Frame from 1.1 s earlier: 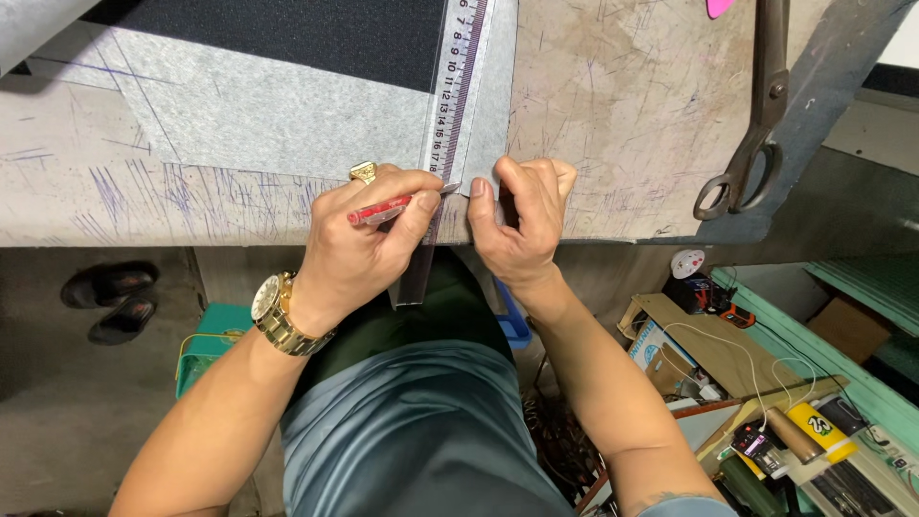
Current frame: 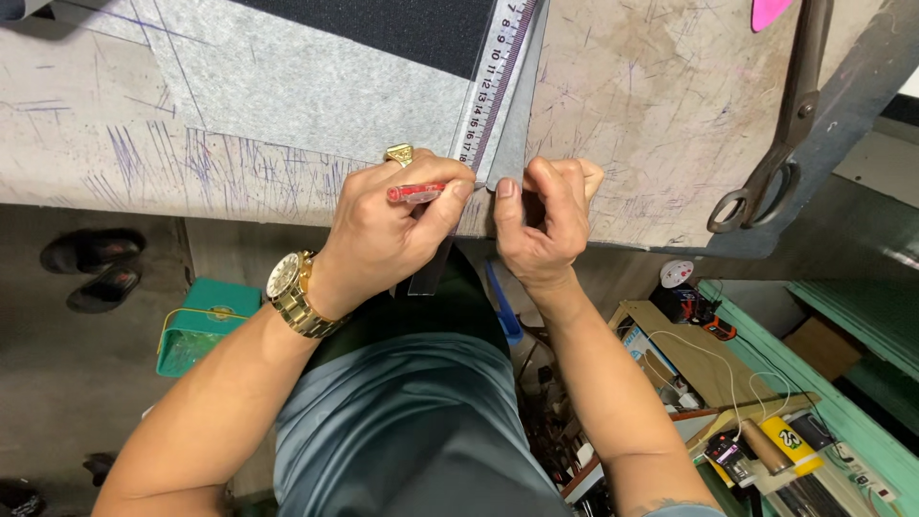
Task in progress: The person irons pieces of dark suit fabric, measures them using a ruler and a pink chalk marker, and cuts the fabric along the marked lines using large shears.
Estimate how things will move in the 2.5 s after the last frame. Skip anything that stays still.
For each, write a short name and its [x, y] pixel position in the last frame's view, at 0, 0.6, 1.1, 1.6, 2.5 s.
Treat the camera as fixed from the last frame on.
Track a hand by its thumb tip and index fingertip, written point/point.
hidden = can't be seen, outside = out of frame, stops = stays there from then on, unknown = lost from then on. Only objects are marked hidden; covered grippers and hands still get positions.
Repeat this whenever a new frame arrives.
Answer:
left hand: [464, 177]/[478, 180] [464, 175]/[480, 177] [463, 174]/[480, 173] [464, 171]/[479, 170] [454, 172]/[460, 190]

